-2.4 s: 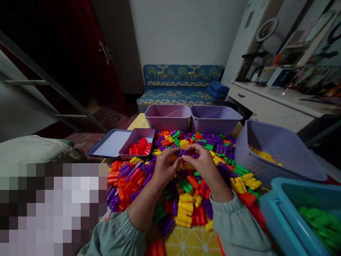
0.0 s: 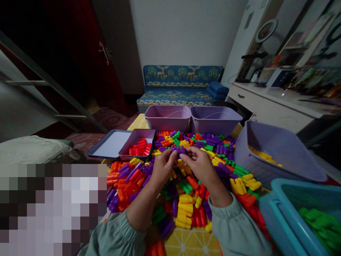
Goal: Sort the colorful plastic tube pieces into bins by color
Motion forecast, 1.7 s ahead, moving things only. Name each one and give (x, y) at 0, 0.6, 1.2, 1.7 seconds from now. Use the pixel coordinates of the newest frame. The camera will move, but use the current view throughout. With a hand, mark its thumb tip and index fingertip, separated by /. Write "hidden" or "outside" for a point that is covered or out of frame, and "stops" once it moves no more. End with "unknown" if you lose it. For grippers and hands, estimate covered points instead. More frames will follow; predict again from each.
left hand: (178, 152)/(175, 161) (179, 160)/(180, 162) stops
right hand: (180, 155)/(180, 153) (184, 153)/(185, 154) (171, 144)/(173, 138) (188, 209)/(182, 203)

